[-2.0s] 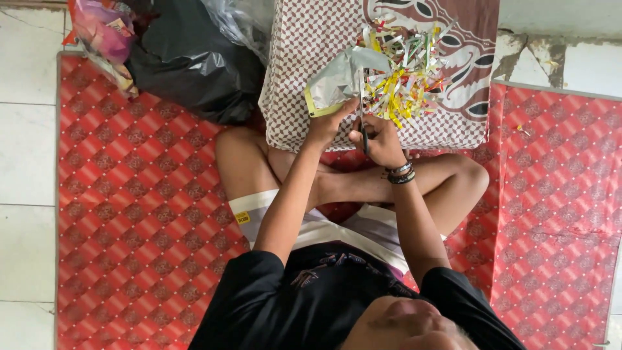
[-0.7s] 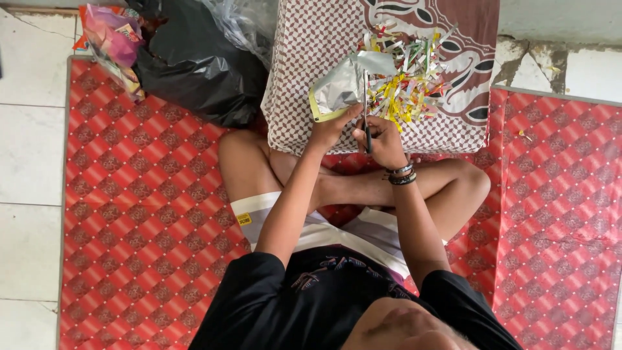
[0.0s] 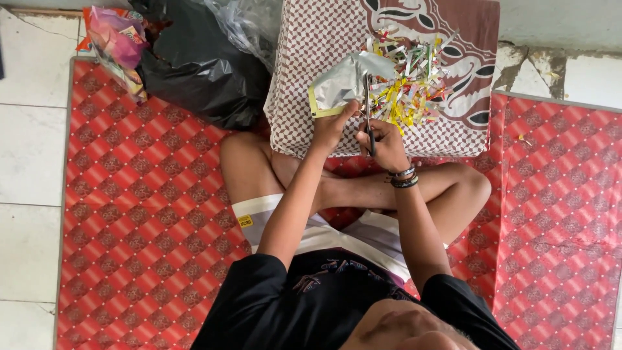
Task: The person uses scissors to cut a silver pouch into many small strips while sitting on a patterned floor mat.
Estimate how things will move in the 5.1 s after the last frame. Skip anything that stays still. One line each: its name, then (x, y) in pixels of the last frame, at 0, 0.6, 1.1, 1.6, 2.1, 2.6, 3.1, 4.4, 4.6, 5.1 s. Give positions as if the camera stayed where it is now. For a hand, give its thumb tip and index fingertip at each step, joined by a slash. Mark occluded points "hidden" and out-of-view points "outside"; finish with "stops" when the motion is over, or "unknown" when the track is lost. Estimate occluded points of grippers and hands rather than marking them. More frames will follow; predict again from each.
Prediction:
silver pouch with yellow edge: (340, 83) (331, 78) (318, 78) (328, 75) (339, 79) (336, 82) (332, 84) (334, 88) (337, 89) (339, 91)
left hand: (358, 103)/(356, 104) (337, 89)/(344, 93) (335, 92)/(341, 95) (343, 93)/(344, 97) (353, 99)/(347, 100) (353, 96)/(348, 101) (352, 98)/(348, 105) (356, 103)/(351, 114) stops

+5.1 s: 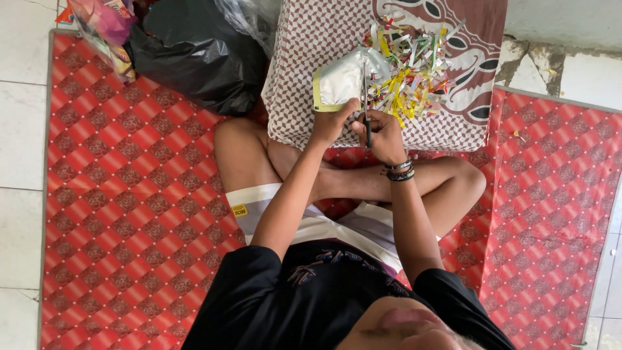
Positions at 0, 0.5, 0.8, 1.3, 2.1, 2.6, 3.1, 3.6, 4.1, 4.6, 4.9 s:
silver pouch with yellow edge: (343, 80) (346, 79) (346, 80) (339, 70) (333, 68) (333, 68) (345, 69) (346, 69) (349, 70) (350, 70) (343, 67)
black-handled scissors: (366, 108) (368, 107) (367, 107) (365, 109) (372, 109) (381, 107) (399, 102) (398, 102) (405, 100) (403, 99) (399, 99)
left hand: (362, 96)/(353, 106) (363, 97)/(353, 107) (364, 98)/(354, 107) (353, 88)/(345, 98) (346, 85)/(342, 75) (348, 86)/(351, 78) (355, 90)/(346, 74) (357, 88)/(347, 72) (357, 91)/(351, 77) (359, 92)/(351, 76) (354, 87)/(346, 71)
right hand: (349, 123)/(355, 126) (352, 121)/(357, 125) (351, 120)/(357, 125) (351, 126)/(356, 129) (357, 122)/(355, 127) (371, 117)/(361, 124) (385, 110)/(377, 117) (385, 108)/(379, 117) (393, 105)/(385, 117) (392, 102)/(385, 116) (391, 107)/(379, 118)

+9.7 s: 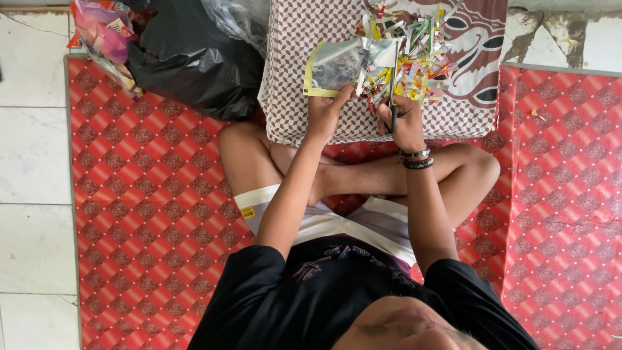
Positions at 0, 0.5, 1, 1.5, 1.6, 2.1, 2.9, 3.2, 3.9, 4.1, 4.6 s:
left hand: (350, 88)/(344, 74) (351, 88)/(350, 82) (351, 85)/(349, 81) (345, 84)/(343, 78) (345, 84)/(343, 77) (350, 84)/(350, 78) (353, 88)/(351, 81) (351, 88)/(349, 80) (354, 91)/(352, 87) (354, 91)/(352, 87) (346, 84)/(344, 76)

